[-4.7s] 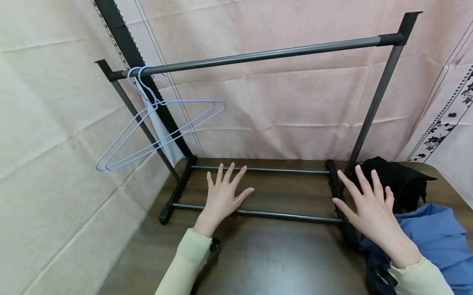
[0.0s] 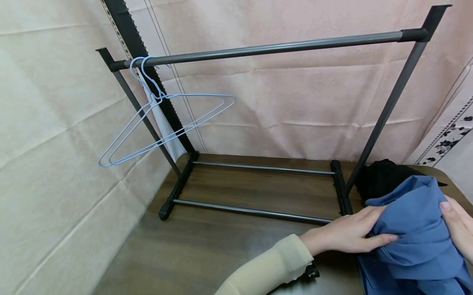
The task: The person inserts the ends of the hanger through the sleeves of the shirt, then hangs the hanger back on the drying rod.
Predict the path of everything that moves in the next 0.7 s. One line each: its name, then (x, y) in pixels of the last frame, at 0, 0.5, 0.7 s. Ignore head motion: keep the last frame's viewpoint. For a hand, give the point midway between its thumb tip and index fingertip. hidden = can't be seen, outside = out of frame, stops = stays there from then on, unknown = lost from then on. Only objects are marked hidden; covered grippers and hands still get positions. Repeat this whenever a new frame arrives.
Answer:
blue button-up shirt: (414, 234) (395, 208) (376, 198)
left hand: (392, 222) (374, 197) (354, 190)
right hand: (439, 196) (426, 170) (408, 163)

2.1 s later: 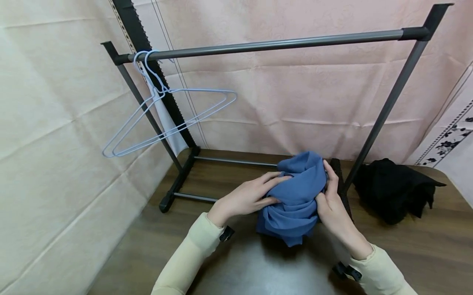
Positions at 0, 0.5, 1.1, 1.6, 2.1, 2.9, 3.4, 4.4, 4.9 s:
blue button-up shirt: (297, 199) (293, 216) (293, 215) (294, 214) (288, 214) (284, 213) (296, 216) (320, 211) (320, 212)
left hand: (284, 190) (285, 205) (280, 204) (257, 187) (264, 214) (263, 216) (269, 217) (269, 217) (267, 209)
right hand: (320, 175) (306, 192) (310, 191) (324, 182) (277, 208) (272, 215) (305, 211) (372, 214) (386, 198)

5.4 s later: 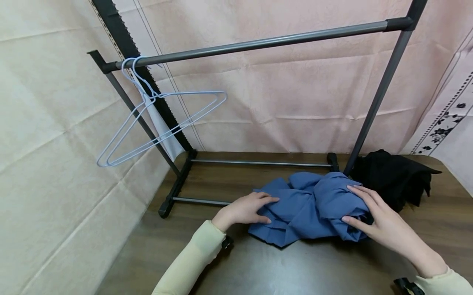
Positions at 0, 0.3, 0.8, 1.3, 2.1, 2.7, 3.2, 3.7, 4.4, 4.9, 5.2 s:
blue button-up shirt: (312, 208) (312, 208) (316, 207) (318, 185) (317, 176) (303, 203) (300, 212) (299, 211) (299, 211) (294, 210) (295, 211)
left hand: (273, 210) (275, 213) (272, 205) (248, 173) (195, 141) (213, 167) (218, 188) (229, 182) (276, 222) (272, 219) (265, 210)
right hand: (345, 202) (346, 206) (352, 206) (368, 176) (382, 157) (337, 183) (341, 205) (345, 191) (317, 246) (310, 238) (317, 226)

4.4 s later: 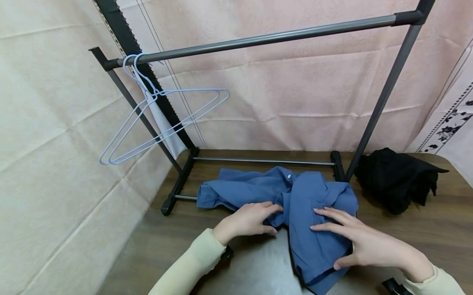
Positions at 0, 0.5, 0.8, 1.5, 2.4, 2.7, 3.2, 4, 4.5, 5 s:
blue button-up shirt: (300, 210) (297, 209) (298, 210) (306, 200) (293, 189) (291, 197) (291, 198) (291, 201) (290, 203) (292, 188)
left hand: (279, 221) (274, 218) (267, 209) (217, 177) (183, 158) (204, 179) (219, 184) (265, 214) (264, 206) (245, 185)
right hand: (320, 246) (313, 237) (320, 226) (375, 181) (369, 171) (357, 185) (368, 184) (338, 211) (337, 213) (366, 177)

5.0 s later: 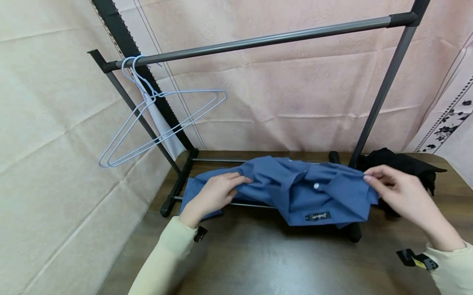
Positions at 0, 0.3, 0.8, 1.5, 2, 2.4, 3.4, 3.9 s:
blue button-up shirt: (290, 188) (296, 177) (290, 176) (270, 207) (272, 218) (272, 218) (273, 216) hidden
left hand: (243, 186) (231, 172) (218, 181) (257, 254) (269, 206) (306, 164) (314, 170) unknown
right hand: (363, 177) (390, 151) (372, 137) (330, 167) (351, 173) (355, 199) (350, 187) unknown

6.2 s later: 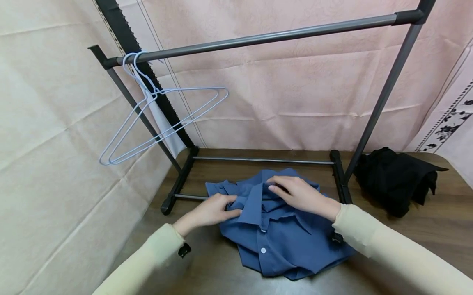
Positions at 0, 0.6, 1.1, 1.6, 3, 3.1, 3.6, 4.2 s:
blue button-up shirt: (284, 231) (284, 224) (284, 224) (284, 223) (286, 224) (286, 223) stops
left hand: (237, 211) (234, 158) (250, 160) (257, 176) (258, 178) (258, 175) (258, 162) (245, 167)
right hand: (266, 185) (301, 151) (296, 167) (294, 183) (303, 170) (303, 169) (299, 171) (307, 170)

